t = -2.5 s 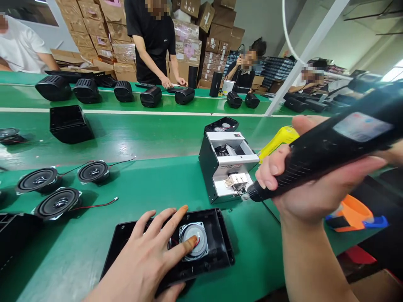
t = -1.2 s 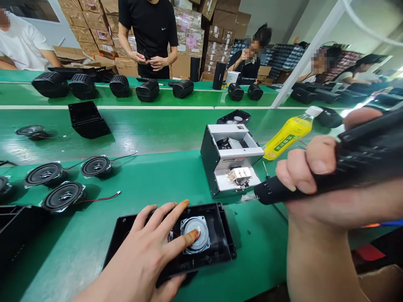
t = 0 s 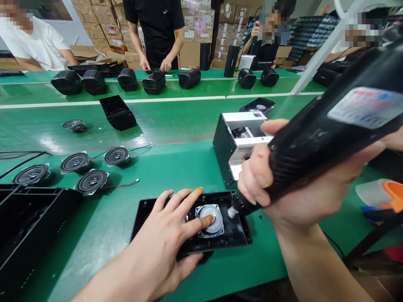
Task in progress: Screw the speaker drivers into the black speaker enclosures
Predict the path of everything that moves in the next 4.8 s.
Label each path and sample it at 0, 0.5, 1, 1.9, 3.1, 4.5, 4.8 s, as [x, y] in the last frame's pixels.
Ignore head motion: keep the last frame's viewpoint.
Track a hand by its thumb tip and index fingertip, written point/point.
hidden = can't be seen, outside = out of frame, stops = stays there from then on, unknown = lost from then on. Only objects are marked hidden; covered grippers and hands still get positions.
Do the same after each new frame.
black electric screwdriver: [327, 130] [361, 129] [357, 141] [340, 144] outside [298, 148] [270, 142]
left hand: [197, 249]/[213, 220] [256, 221]/[251, 242] [257, 226]/[253, 254] [253, 229]/[250, 260] [205, 246]/[212, 205] [206, 255]/[215, 218] [205, 254]/[215, 218]

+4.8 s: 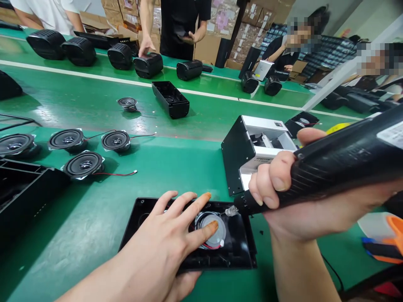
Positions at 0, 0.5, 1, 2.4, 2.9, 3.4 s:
black electric screwdriver: [334, 164] [339, 155] [351, 157] outside [374, 158] [259, 171]
left hand: [203, 267]/[218, 229] [200, 266]/[219, 227] [202, 264]/[219, 227] [199, 267]/[209, 233] [195, 272]/[211, 236] [194, 273]/[211, 231]

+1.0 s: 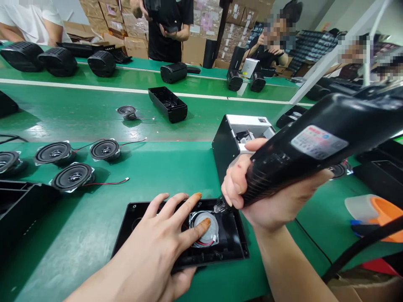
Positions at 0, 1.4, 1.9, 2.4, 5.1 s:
black electric screwdriver: [302, 151] outside [322, 150] [222, 171] outside
left hand: [198, 265]/[212, 226] [194, 267]/[202, 233] [191, 273]/[205, 236] [190, 274]/[204, 231] [170, 262]/[174, 214]

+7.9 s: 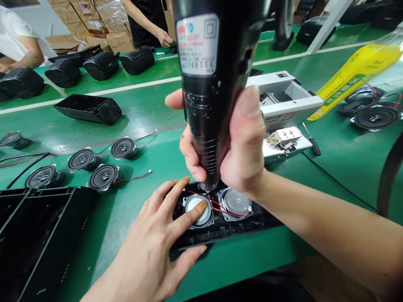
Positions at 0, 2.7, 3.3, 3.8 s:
left hand: [196, 235]/[206, 206] [201, 262]/[204, 224] [202, 264]/[206, 224] [203, 262]/[207, 222]

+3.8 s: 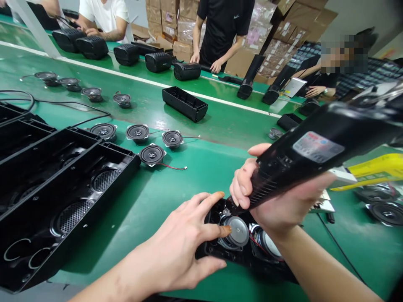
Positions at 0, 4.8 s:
left hand: [219, 267]/[232, 233] [267, 275]/[275, 241]

